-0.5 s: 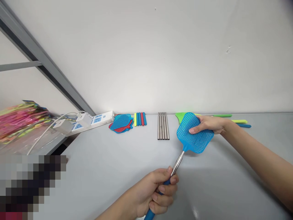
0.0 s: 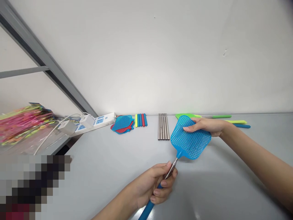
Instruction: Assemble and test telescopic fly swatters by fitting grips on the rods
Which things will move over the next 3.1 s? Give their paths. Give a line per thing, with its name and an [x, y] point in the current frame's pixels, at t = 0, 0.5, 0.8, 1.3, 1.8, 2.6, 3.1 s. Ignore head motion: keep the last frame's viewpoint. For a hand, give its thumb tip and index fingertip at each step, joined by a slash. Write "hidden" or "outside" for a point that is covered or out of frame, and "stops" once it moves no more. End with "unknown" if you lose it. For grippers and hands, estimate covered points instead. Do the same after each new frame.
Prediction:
blue telescopic fly swatter: [177, 159] [180, 155] [196, 139] [196, 137] [193, 134] [188, 137] [188, 137]
left hand: [170, 164]/[174, 179] [173, 165]/[180, 178] [172, 162]/[176, 178] [171, 158]/[167, 177] [167, 155]/[161, 174] [164, 155]/[166, 171] [163, 155]/[169, 164]
right hand: [183, 131]/[178, 134] [188, 125]/[181, 129] [204, 112]/[196, 114] [208, 110]/[199, 111] [204, 110]/[198, 111] [197, 122]/[189, 119] [198, 122]/[190, 120]

